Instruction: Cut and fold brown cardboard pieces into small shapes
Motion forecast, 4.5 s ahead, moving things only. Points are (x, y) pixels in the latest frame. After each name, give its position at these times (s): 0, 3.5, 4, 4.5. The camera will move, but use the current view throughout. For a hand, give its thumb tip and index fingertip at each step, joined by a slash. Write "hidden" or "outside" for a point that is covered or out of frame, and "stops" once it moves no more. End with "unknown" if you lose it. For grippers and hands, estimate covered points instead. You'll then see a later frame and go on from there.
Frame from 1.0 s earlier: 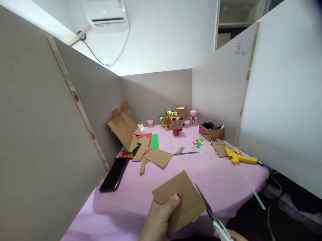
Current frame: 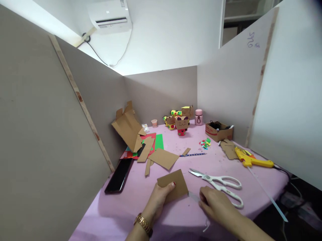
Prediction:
small brown cardboard square: (173, 185) (177, 176) (179, 176) (172, 184)
larger notched brown cardboard rectangle: (164, 159) (170, 157) (163, 167) (168, 163)
white cardboard strip: (195, 197) (202, 169) stops
left hand: (175, 183)/(176, 177) (170, 181)/(169, 181) (157, 183)/(162, 184) (166, 185)/(168, 180)
right hand: (204, 200)/(201, 201) (184, 169)/(185, 170) (186, 168)/(192, 174) (181, 174)/(182, 172)

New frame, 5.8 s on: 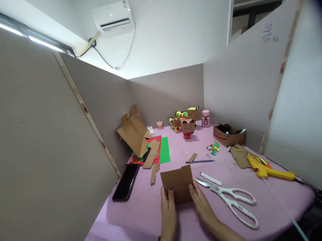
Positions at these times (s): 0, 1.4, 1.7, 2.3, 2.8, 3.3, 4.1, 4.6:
left hand: (171, 189)/(169, 182) (194, 198)/(165, 188) (178, 195)/(166, 183) (173, 187)/(172, 183) (173, 190)/(172, 185) (173, 189)/(172, 185) (174, 187)/(165, 176) (174, 187)/(169, 177)
right hand: (191, 184)/(186, 176) (191, 197)/(183, 195) (191, 197)/(186, 201) (192, 191)/(192, 205) (192, 192)/(192, 207) (192, 192)/(191, 207) (191, 184)/(195, 198) (191, 191)/(190, 198)

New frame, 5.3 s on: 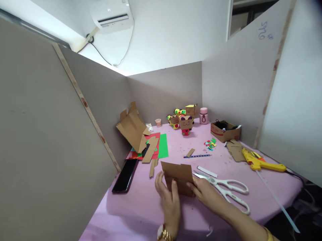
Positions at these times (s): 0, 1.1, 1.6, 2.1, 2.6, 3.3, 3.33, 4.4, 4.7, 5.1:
small brown cardboard square: (181, 187) (182, 187) (181, 189) (183, 195) (182, 196) (185, 200) stops
larger notched brown cardboard rectangle: (178, 173) (189, 172) (190, 177) (190, 182) stops
blue pencil: (198, 156) (198, 156) (198, 156) (198, 156) (198, 156) (198, 156) (198, 156) (210, 162) (196, 176) (195, 177)
left hand: (172, 182)/(166, 172) (186, 194)/(169, 172) (185, 204)/(173, 173) (188, 214)/(179, 178) (185, 213)/(177, 179) (179, 195)/(181, 187) (179, 195)/(181, 187) (178, 197)/(182, 190) stops
right hand: (188, 183)/(185, 187) (186, 183)/(187, 188) (184, 186)/(186, 195) (189, 195)/(190, 201) (196, 211)/(184, 201) (219, 191)/(209, 180) (223, 190)/(212, 179) (197, 161)/(197, 163) (182, 172)/(183, 178) (181, 172)/(184, 179)

